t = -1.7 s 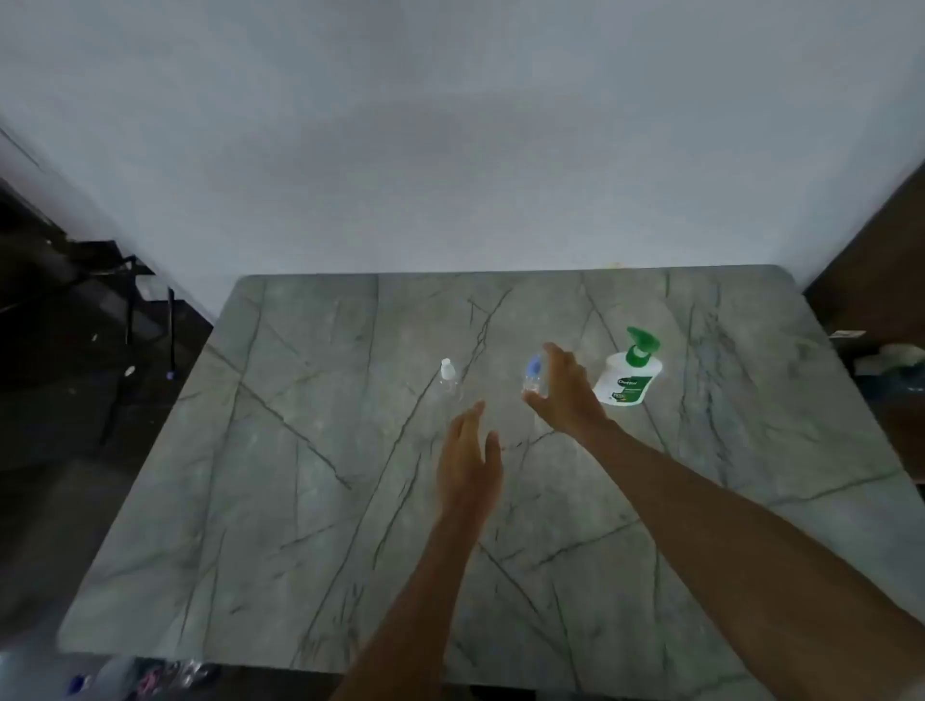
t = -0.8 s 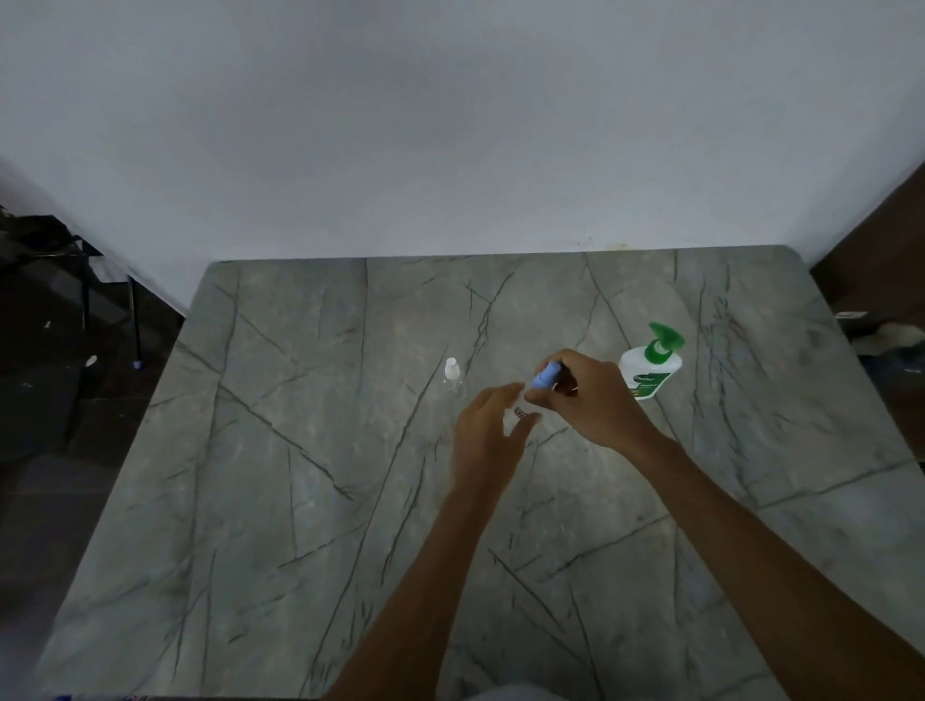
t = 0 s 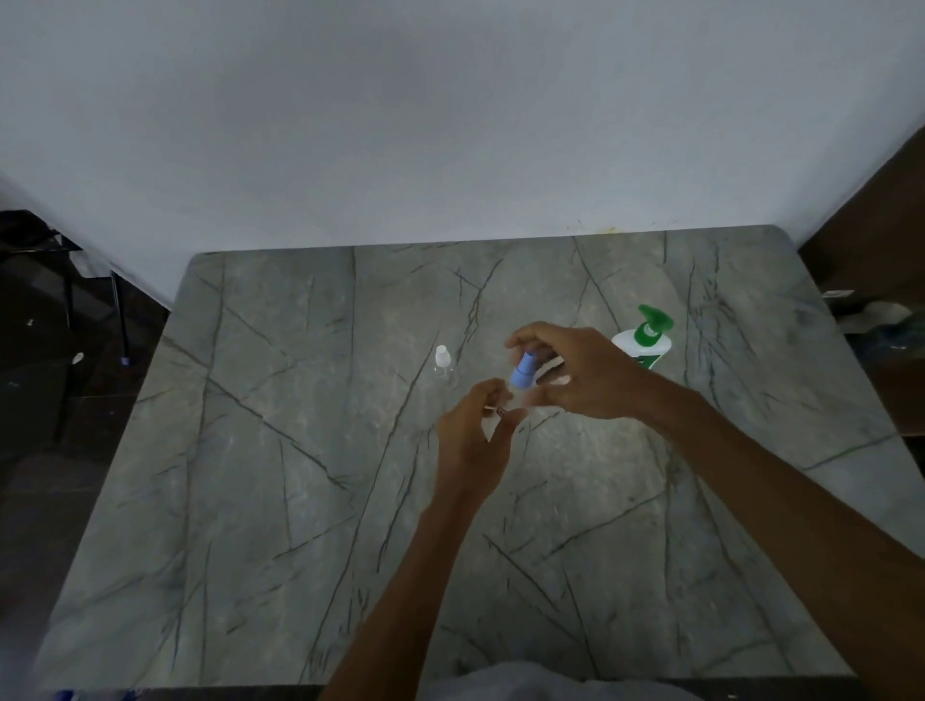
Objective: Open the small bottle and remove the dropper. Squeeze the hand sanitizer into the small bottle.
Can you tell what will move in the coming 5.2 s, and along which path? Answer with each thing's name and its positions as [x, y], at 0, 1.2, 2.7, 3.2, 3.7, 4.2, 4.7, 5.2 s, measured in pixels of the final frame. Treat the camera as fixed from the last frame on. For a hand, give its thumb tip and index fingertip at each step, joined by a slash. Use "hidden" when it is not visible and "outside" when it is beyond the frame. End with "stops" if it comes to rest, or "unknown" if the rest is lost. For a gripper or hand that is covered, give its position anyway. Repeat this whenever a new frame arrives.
small clear bottle: [504, 405] [500, 420] [480, 437] [444, 463] [451, 481] [436, 458] [470, 458] [560, 465]
blue dropper cap with tube: [523, 371] [528, 383] [564, 334] [510, 360] [474, 366] stops
left hand: [523, 408]/[507, 385] [525, 423]/[509, 398] [500, 439]/[484, 415] [459, 477]/[444, 451] [460, 496]/[443, 466] [447, 473]/[432, 445] [484, 474]/[469, 447] [578, 478]/[561, 446]
right hand: [517, 398]/[511, 353] [515, 405]/[511, 361] [545, 349]/[549, 336] [501, 364]/[505, 354] [470, 379]/[473, 359] [482, 385]/[491, 351] [535, 440]/[551, 409] [659, 377]/[692, 339]

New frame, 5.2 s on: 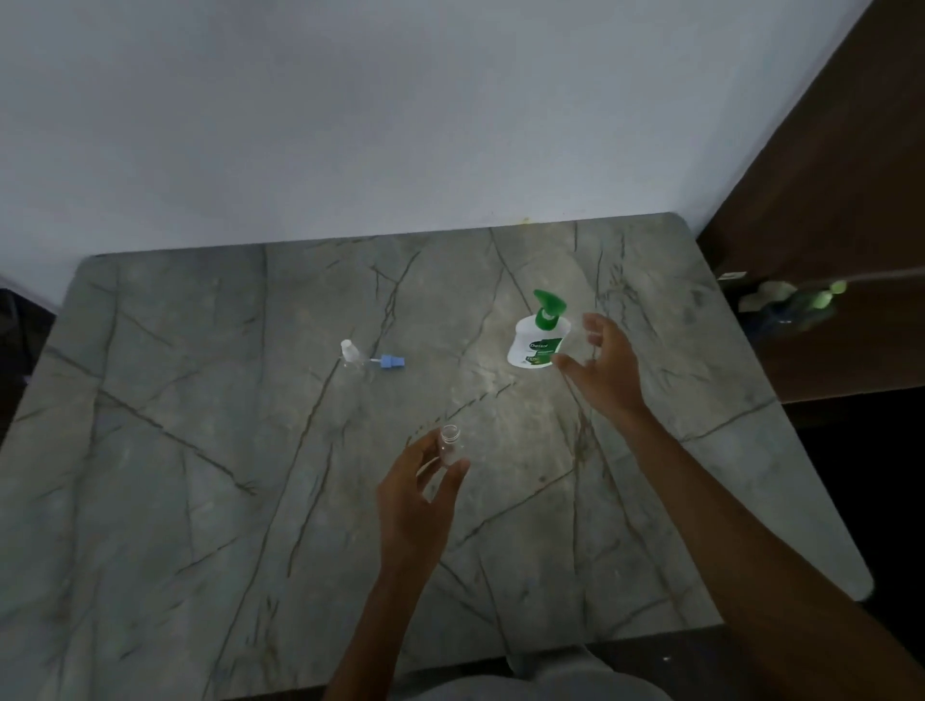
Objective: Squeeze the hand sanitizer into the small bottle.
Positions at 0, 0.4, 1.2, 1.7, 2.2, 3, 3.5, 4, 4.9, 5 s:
small clear bottle: [448, 448] [467, 462] [456, 465] [444, 488] [461, 476] [521, 446] [480, 461] [428, 426] [351, 427] [353, 427]
white sanitizer bottle with green pump: [539, 340] [541, 339] [538, 399] [532, 403] [534, 400] [536, 399] [531, 405] [531, 412] [417, 507] [417, 504]
left hand: [467, 460]/[449, 429] [486, 474]/[466, 444] [473, 479]/[456, 448] [461, 498]/[444, 473] [480, 488]/[463, 463] [531, 458]/[529, 420] [497, 472]/[488, 443] [435, 435]/[430, 416] [350, 440]/[366, 403] [351, 440]/[367, 405]
right hand: [555, 358]/[584, 320] [532, 354]/[542, 321] [529, 418]/[552, 359] [518, 411]/[524, 379] [520, 391]/[533, 358] [536, 396]/[537, 356] [516, 415]/[522, 372] [503, 399]/[530, 319] [352, 482]/[349, 384] [351, 480]/[350, 384]

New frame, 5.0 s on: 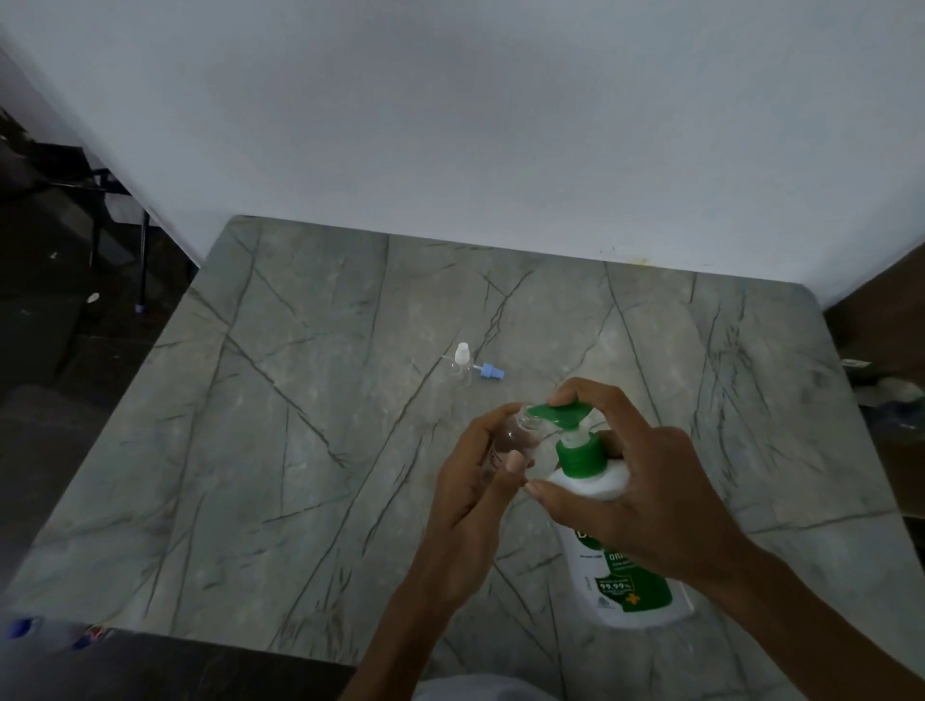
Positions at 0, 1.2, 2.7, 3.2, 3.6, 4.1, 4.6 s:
small clear bottle: [515, 437] [549, 431] [535, 437] [538, 442] [537, 440] [532, 452] [537, 461]
white sanitizer bottle with green pump: [611, 535] [688, 537] [670, 544] [669, 558] [671, 562] [686, 573] [684, 569]
left hand: [513, 449]/[531, 418] [556, 428]/[553, 394] [544, 441]/[539, 394] [544, 448]/[540, 401] [542, 449]/[540, 401] [539, 455]/[539, 407] [546, 465]/[545, 415]
right hand: [529, 491]/[546, 399] [589, 507]/[596, 390] [569, 509]/[579, 399] [564, 519]/[582, 409] [566, 524]/[583, 410] [575, 529]/[587, 428] [574, 530]/[586, 429]

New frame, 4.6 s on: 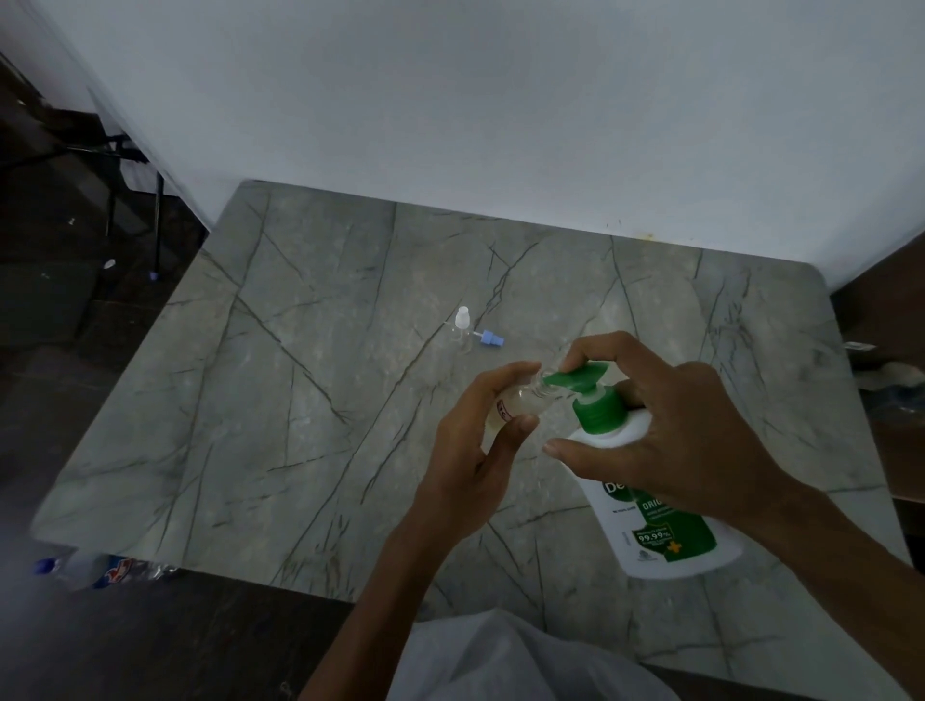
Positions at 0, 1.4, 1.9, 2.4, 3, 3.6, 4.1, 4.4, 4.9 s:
small clear bottle: [520, 402] [524, 412] [523, 417] [513, 411] [519, 421] [519, 419] [518, 415] [517, 413] [517, 403]
white sanitizer bottle with green pump: [645, 489] [657, 487] [673, 492] [661, 492] [665, 498] [657, 496] [656, 493] [650, 488] [639, 481]
left hand: [528, 405]/[530, 359] [538, 410]/[533, 371] [535, 420]/[532, 381] [527, 415]/[522, 375] [529, 422]/[527, 383] [533, 423]/[530, 382] [530, 419]/[526, 380] [529, 416]/[526, 374] [528, 407]/[523, 363]
right hand: [547, 455]/[563, 363] [551, 458]/[557, 372] [556, 467]/[547, 376] [548, 464]/[546, 367] [552, 476]/[548, 387] [548, 464]/[554, 383] [547, 464]/[550, 374] [544, 461]/[553, 377] [540, 459]/[555, 358]

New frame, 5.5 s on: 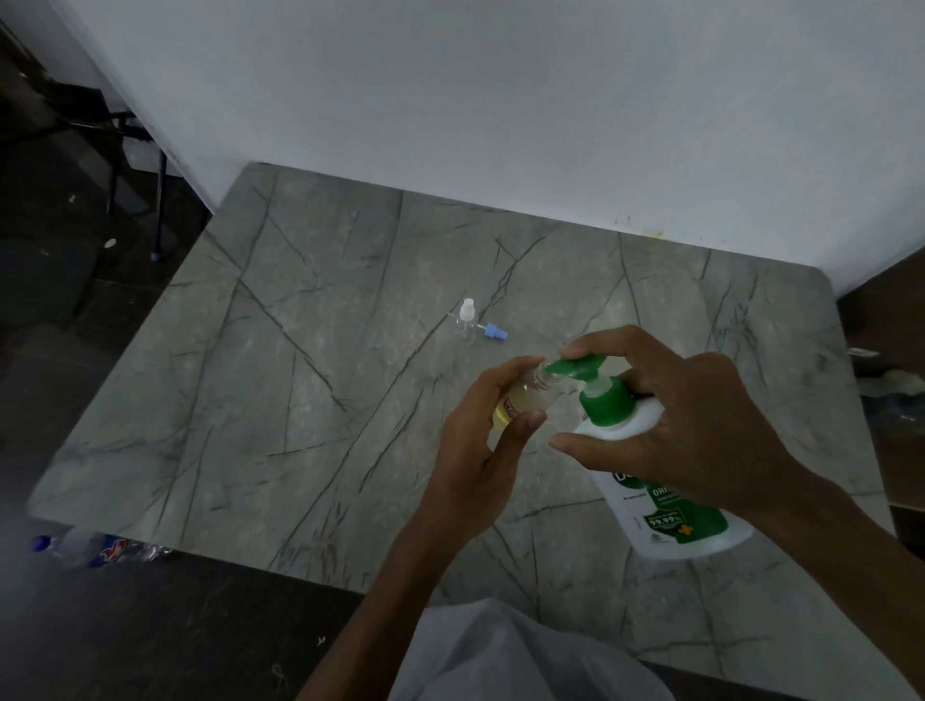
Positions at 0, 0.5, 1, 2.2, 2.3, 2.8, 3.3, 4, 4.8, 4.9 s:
small clear bottle: [522, 397] [519, 396] [517, 396] [524, 408] [520, 406] [520, 414] [519, 417] stops
white sanitizer bottle with green pump: [655, 473] [655, 478] [646, 473] [661, 487] [658, 495] [660, 510] [658, 512] [659, 504] stops
left hand: [536, 401]/[532, 358] [533, 404]/[531, 360] [529, 402]/[527, 360] [533, 413]/[532, 370] [531, 413]/[528, 372] [533, 421]/[530, 378] [533, 421]/[527, 379] [538, 425]/[529, 380] stops
right hand: [550, 451]/[564, 351] [551, 458]/[555, 356] [550, 454]/[556, 346] [554, 456]/[562, 373] [553, 468]/[554, 369] [554, 480]/[558, 378] [551, 481]/[553, 384] [547, 480]/[554, 384] [550, 478]/[559, 391] [552, 475]/[566, 393]

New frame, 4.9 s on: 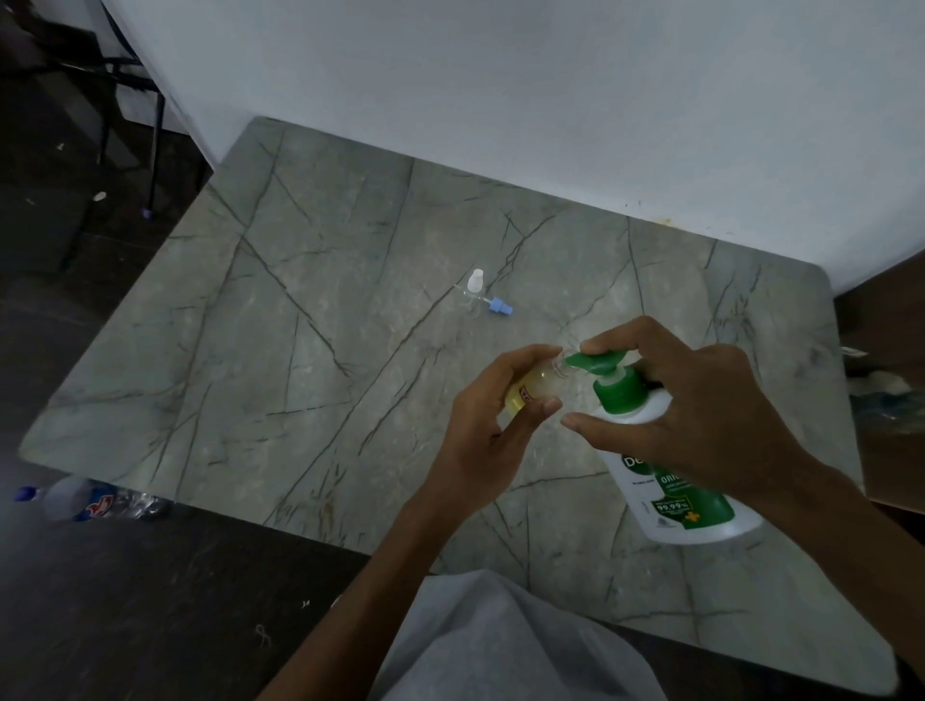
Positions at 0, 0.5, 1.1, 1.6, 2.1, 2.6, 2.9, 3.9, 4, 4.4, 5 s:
right hand: [569, 431]/[587, 353] [567, 431]/[581, 355] [566, 440]/[577, 344] [562, 448]/[576, 347] [566, 452]/[577, 351] [565, 441]/[587, 360] [568, 456]/[578, 351] [566, 453]/[583, 358] stops

